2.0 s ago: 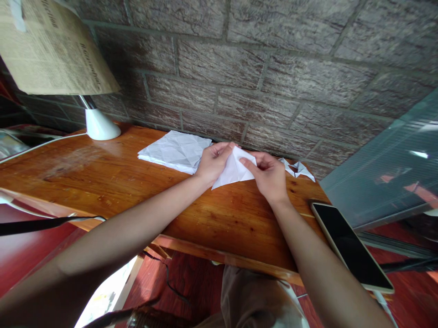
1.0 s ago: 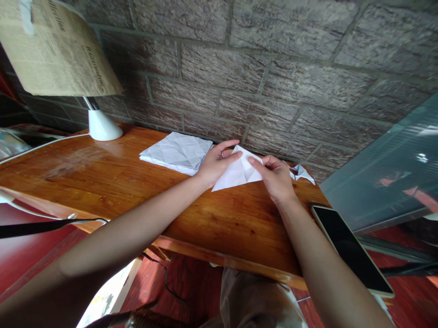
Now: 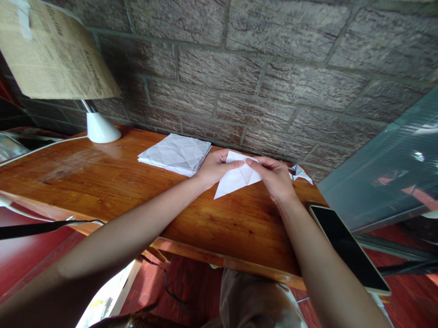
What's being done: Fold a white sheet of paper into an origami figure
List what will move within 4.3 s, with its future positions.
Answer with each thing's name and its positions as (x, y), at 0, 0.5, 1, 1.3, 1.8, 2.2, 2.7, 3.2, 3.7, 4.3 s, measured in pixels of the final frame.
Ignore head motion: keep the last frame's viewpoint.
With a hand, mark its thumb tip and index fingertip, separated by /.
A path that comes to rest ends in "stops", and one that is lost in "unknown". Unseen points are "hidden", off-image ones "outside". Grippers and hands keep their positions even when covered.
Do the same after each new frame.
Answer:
partly folded white paper sheet: (238, 175) (240, 175) (239, 178) (240, 174) (239, 172) (241, 170) (238, 177) (239, 182) (240, 183) (242, 186)
left hand: (249, 164)/(245, 160) (249, 164)/(246, 159) (248, 164)/(246, 159) (245, 159)/(242, 154) (245, 157)/(241, 155) (247, 160)/(243, 156) (246, 163)/(243, 159) (244, 161)/(240, 163) (242, 150)/(239, 165) (245, 163)/(242, 165)
right hand: (246, 161)/(248, 159) (255, 153)/(254, 165) (253, 156)/(253, 164) (252, 156)/(254, 155) (247, 160)/(249, 156) (246, 161)/(247, 158) (240, 170)/(242, 167) (239, 176)/(239, 168) (241, 175)/(240, 169) (242, 179)/(240, 168)

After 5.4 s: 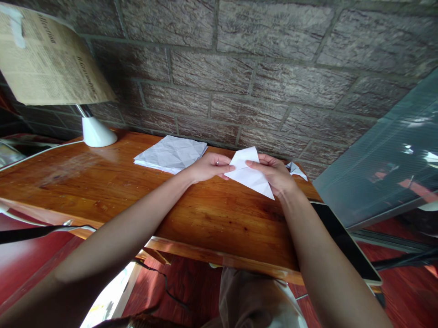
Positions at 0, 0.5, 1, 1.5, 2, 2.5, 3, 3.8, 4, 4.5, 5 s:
partly folded white paper sheet: (249, 171) (249, 172) (251, 170) (235, 177) (229, 171) stops
left hand: (241, 169)/(239, 170) (240, 170)/(239, 173) (239, 167)/(237, 167) (235, 156)/(228, 148) (237, 159)/(233, 156) (237, 156)/(233, 158) (238, 163)/(235, 160) (239, 163)/(236, 160) (238, 160)/(236, 158) (236, 150)/(236, 159) (238, 158)/(235, 150)
right hand: (246, 163)/(247, 157) (247, 163)/(247, 158) (249, 161)/(251, 156) (244, 161)/(241, 163) (242, 160)/(241, 162) (241, 162)/(241, 164) (237, 165)/(238, 165) (236, 165)/(237, 165) (237, 164)/(238, 164) stops

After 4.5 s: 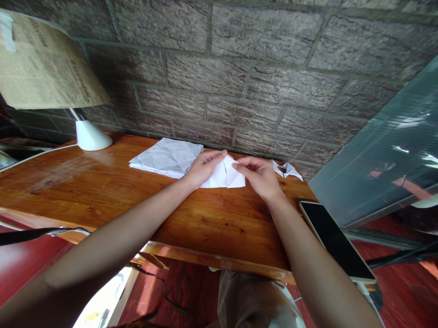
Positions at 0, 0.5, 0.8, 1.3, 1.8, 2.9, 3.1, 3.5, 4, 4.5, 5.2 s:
left hand: (230, 152)/(231, 161) (233, 160)/(230, 152) (231, 156)/(229, 150) (232, 156)/(233, 157) (231, 155)/(234, 157) (234, 160)/(236, 162) (234, 159)/(235, 162) stops
right hand: (232, 165)/(234, 165) (234, 163)/(233, 163) (236, 160)/(236, 160) (237, 159)/(235, 156) (235, 160)/(234, 158) (234, 161)/(237, 159) (234, 162)/(242, 160) (234, 162)/(247, 164) (239, 161)/(242, 155) (240, 163)/(239, 161) (233, 167)/(241, 166)

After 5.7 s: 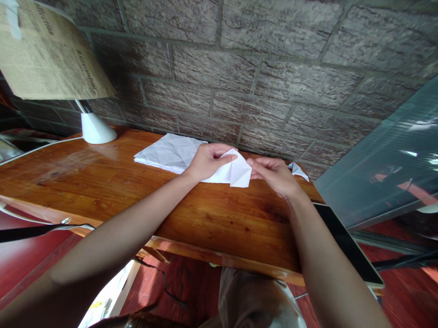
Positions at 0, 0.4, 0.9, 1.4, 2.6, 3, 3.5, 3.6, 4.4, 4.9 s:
left hand: (240, 157)/(237, 153) (239, 158)/(237, 153) (239, 162)/(234, 162) (241, 163)/(236, 162) (240, 162)/(234, 161) (240, 162)/(235, 160) (240, 160)/(236, 157) stops
right hand: (247, 161)/(243, 165) (245, 164)/(246, 171) (245, 161)/(245, 164) (243, 161)/(243, 167) (242, 165)/(238, 165) (241, 165)/(238, 170) (240, 168)/(242, 171) (240, 171)/(242, 172) (236, 169)/(236, 172) (237, 168)/(236, 168)

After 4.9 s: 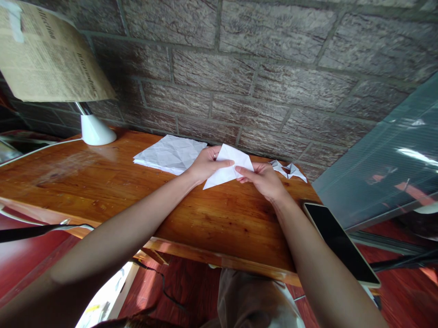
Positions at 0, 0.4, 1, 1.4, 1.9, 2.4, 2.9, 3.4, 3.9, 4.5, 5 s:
partly folded white paper sheet: (229, 167) (230, 165) (231, 175) (228, 175) (228, 176) (233, 169) stops
left hand: (238, 164)/(234, 157) (236, 153)/(236, 156) (241, 166)/(236, 165) (235, 150)/(227, 167) (232, 147)/(220, 166) (240, 160)/(238, 161) (240, 161)/(240, 159) stops
right hand: (235, 169)/(234, 169) (237, 166)/(237, 170) (244, 158)/(242, 163) (244, 158)/(242, 168) (239, 161)/(240, 171) (245, 157)/(246, 167) (244, 157)/(246, 166) (242, 159)/(243, 165) (256, 148)/(252, 164) (254, 151)/(248, 162) (252, 155)/(252, 164)

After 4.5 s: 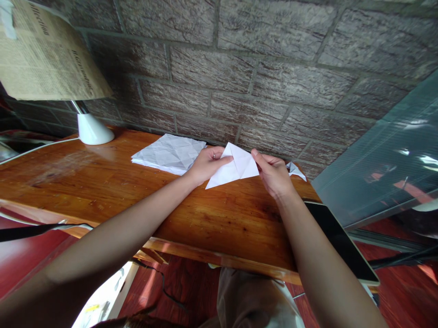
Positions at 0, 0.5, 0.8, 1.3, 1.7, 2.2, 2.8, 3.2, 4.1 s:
partly folded white paper sheet: (234, 166) (234, 166) (231, 168) (238, 184) (237, 183) (234, 177) (231, 185) (237, 190) (237, 185)
left hand: (237, 158)/(235, 154) (238, 159)/(236, 156) (238, 157)/(236, 155) (241, 172)/(239, 161) (242, 170)/(239, 167) (236, 164)/(234, 162) (240, 167)/(236, 166) (241, 181)/(239, 175) (242, 176)/(238, 173)
right hand: (253, 150)/(247, 161) (251, 153)/(251, 163) (249, 155)/(246, 161) (243, 162)/(240, 164) (255, 184)/(266, 169) (259, 157)/(268, 149) (239, 162)/(237, 164) (237, 165)/(236, 166) (238, 169)/(238, 169)

